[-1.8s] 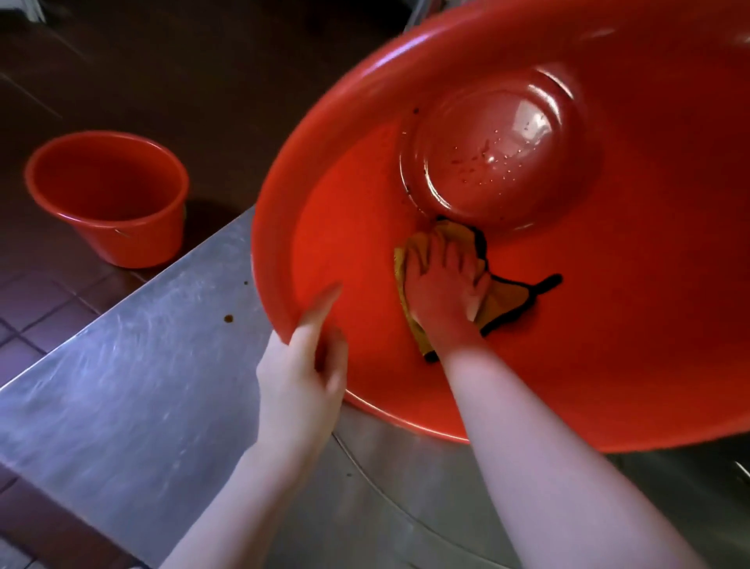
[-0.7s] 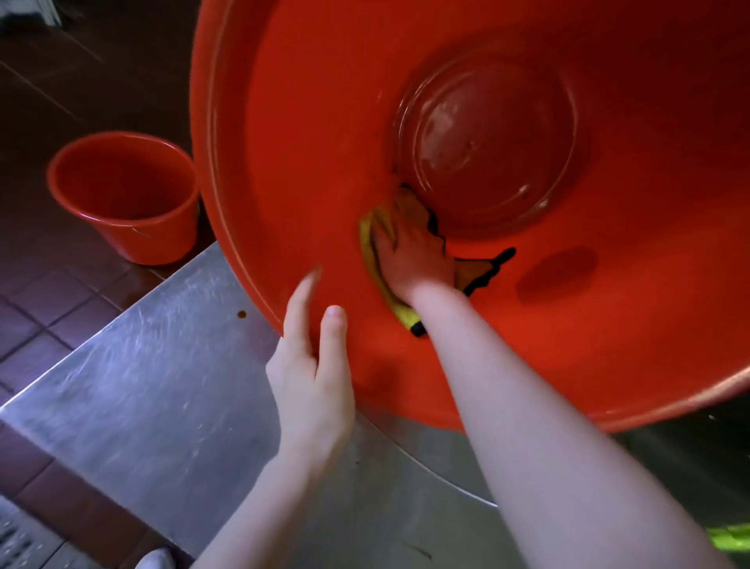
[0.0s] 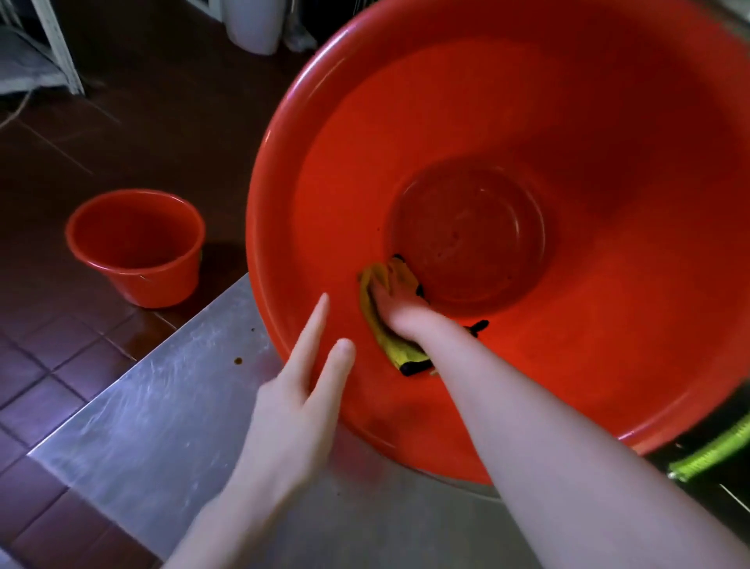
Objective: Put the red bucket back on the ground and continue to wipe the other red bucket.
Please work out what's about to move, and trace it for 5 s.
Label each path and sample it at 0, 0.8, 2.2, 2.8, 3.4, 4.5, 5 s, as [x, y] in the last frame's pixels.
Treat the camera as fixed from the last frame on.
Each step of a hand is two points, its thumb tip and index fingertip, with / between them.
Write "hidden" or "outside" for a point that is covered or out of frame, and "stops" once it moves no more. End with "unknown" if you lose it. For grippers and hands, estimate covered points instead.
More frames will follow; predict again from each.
red plastic bucket with green-grip wire handle: [498, 235] [480, 288] [439, 276] [449, 259] [433, 260] [460, 269] [444, 274]
yellow cloth with black trim: [398, 319] [430, 340] [409, 303] [447, 313] [414, 313] [445, 336] [415, 315]
left hand: [361, 356]/[336, 287] [319, 363]/[308, 307] [323, 362]/[311, 314] [307, 367]/[294, 315] [300, 358]/[291, 318] [316, 359]/[308, 313] [314, 350]/[308, 320]
right hand: [369, 279]/[388, 263] [391, 312]/[410, 289] [375, 276]/[392, 254] [400, 304]/[418, 279] [372, 294]/[390, 268] [400, 316]/[421, 289] [382, 278]/[403, 264]

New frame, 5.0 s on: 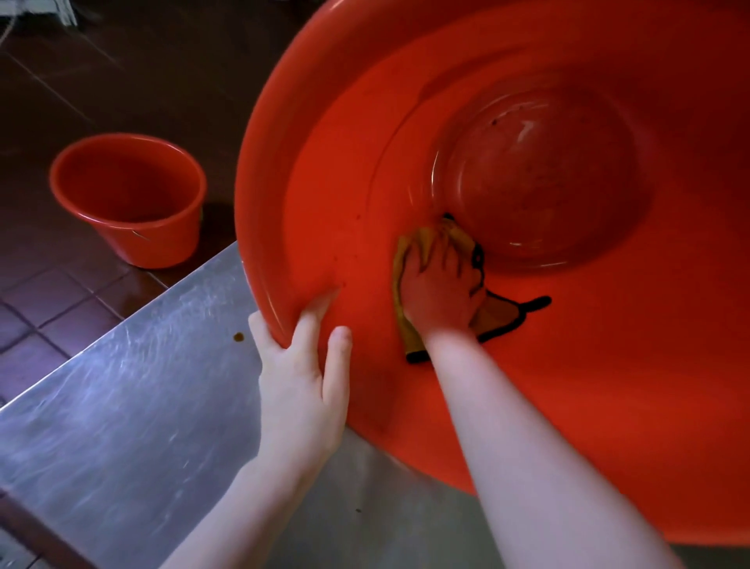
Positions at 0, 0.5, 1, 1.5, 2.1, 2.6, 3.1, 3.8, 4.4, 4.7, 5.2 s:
red plastic bucket with green-grip wire handle: [521, 241] [516, 222] [521, 229] [613, 166] outside [736, 174] [720, 130] [747, 116] outside outside [739, 118]
yellow cloth with black trim: [451, 293] [416, 288] [397, 307] [411, 318] [545, 421] [628, 150] [493, 215] [508, 192] [473, 203] [488, 188] [478, 215]
left hand: [339, 329]/[332, 290] [342, 334]/[326, 293] [342, 334]/[325, 281] [358, 250]/[347, 196] [448, 86]/outside outside outside outside outside outside outside
right hand: [416, 246]/[441, 232] [382, 254]/[406, 224] [361, 274]/[390, 238] [355, 290]/[367, 230] [548, 344]/[530, 328] [606, 137]/[654, 96] [441, 239]/[430, 199] [498, 169]/[509, 140] [442, 208]/[424, 172] [463, 170]/[456, 136] [436, 236]/[412, 217]

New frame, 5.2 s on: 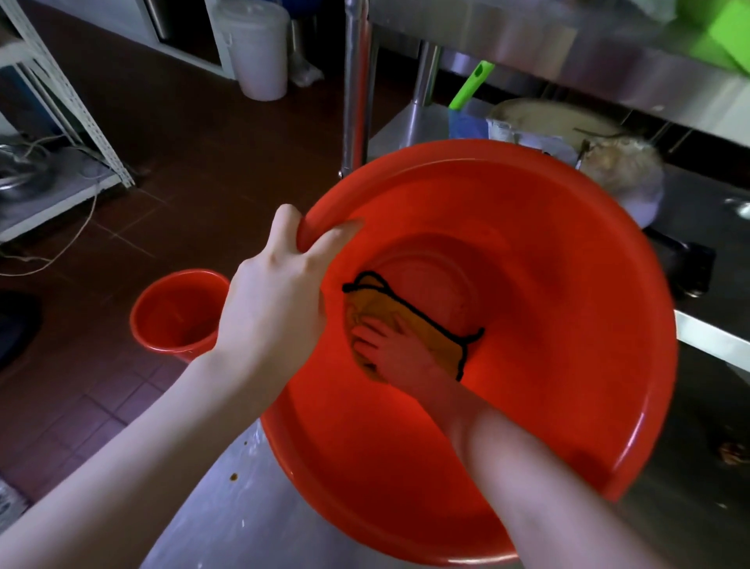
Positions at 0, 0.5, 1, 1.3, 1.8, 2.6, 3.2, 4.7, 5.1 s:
red plastic bucket with green-grip wire handle: [457, 340] [463, 339] [470, 347] [476, 351] [475, 348] [464, 341] [473, 348] [499, 372] [483, 353]
yellow cloth with black trim: [404, 331] [452, 325] [418, 375] [458, 341] [441, 363] [398, 386] [349, 330] [469, 311] [410, 350]
left hand: [301, 287]/[347, 216] [308, 285]/[355, 220] [324, 293]/[374, 229] [314, 306]/[368, 232] [313, 298]/[365, 231] [308, 292]/[359, 226] [306, 293]/[363, 230] [336, 320]/[391, 249] [316, 318]/[359, 248]
right hand: [370, 360]/[353, 344] [446, 310]/[437, 288] [422, 381]/[418, 355] [457, 331]/[448, 311] [448, 356]/[446, 334] [407, 374]/[398, 372] [352, 320]/[338, 329] [450, 303]/[453, 275] [387, 367]/[364, 341]

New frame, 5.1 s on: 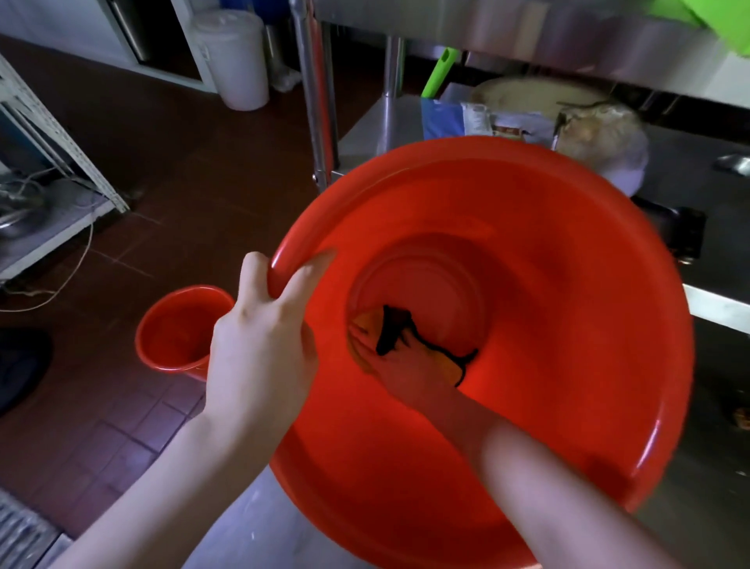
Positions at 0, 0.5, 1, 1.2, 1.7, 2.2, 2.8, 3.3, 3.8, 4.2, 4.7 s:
red plastic bucket with green-grip wire handle: [463, 346] [469, 358] [421, 356] [380, 398] [322, 488] outside outside outside outside outside outside
yellow cloth with black trim: [404, 346] [450, 347] [449, 397] [539, 439] outside [278, 489] [402, 492] [478, 525] [491, 525] [254, 509] outside
left hand: [291, 327]/[326, 252] [291, 348]/[321, 266] [266, 353]/[274, 268] [271, 373]/[255, 336] outside/[465, 480] [118, 428]/[127, 349] [81, 495]/[46, 432] [83, 530]/[38, 479] outside/[32, 495] outside/[38, 516] [154, 421]/[168, 342]
right hand: [382, 366]/[358, 342] [456, 347]/[453, 308] [463, 369]/[450, 308] [596, 405]/[607, 328] unknown

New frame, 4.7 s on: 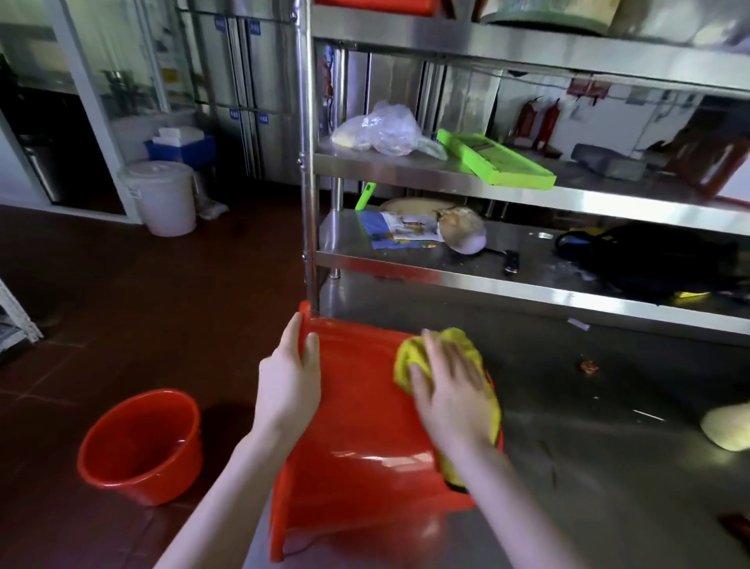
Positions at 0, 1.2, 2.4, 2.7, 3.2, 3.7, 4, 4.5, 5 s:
red plastic bucket with green-grip wire handle: [381, 425] [413, 410] [430, 380] [436, 379] [433, 391] [401, 397] [400, 398] [393, 399] [394, 408]
yellow cloth with black trim: [449, 393] [400, 365] [494, 375] [424, 345] [475, 363] [373, 380] [485, 395] [461, 390] [383, 366]
left hand: [310, 329]/[300, 304] [341, 315]/[322, 291] [387, 323]/[358, 291] [374, 332]/[360, 303] [363, 375]/[355, 334] [334, 304]/[323, 284] [333, 336]/[329, 311] [319, 356]/[323, 326] [306, 365]/[314, 329]
right hand: [416, 365]/[428, 342] [351, 348]/[354, 323] [470, 353]/[478, 331] [388, 340]/[387, 316] [447, 320]/[446, 317] [327, 407]/[328, 370] [469, 342]/[475, 337] [438, 346]/[444, 336] [347, 340]/[350, 321]

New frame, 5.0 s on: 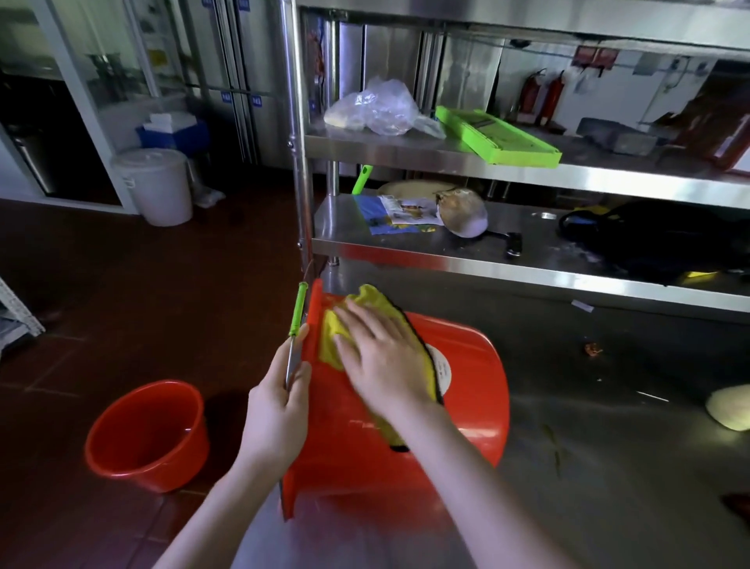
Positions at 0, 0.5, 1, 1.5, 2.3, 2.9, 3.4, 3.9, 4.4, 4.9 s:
red plastic bucket with green-grip wire handle: [393, 401] [391, 414] [371, 344] [376, 338] [379, 364] [381, 385] [376, 403] [377, 398] [380, 405] [397, 406]
yellow cloth with black trim: [381, 358] [373, 362] [355, 369] [381, 328] [352, 341] [367, 347] [464, 382] [394, 371] [360, 371] [492, 391]
left hand: [300, 360]/[307, 322] [293, 403]/[295, 362] [311, 329]/[293, 315] [314, 317]/[309, 310] [291, 349]/[303, 346] [313, 407]/[311, 375] [297, 349]/[295, 334] [286, 363]/[295, 344] [278, 333]/[302, 323] [312, 354]/[308, 321]
right hand: [343, 333]/[346, 311] [325, 335]/[327, 316] [321, 421]/[318, 375] [347, 342]/[348, 310] [307, 312]/[313, 292] [318, 317]/[326, 297] [436, 327]/[442, 333] [361, 335]/[368, 315] [298, 363]/[306, 333] [469, 326]/[468, 337]

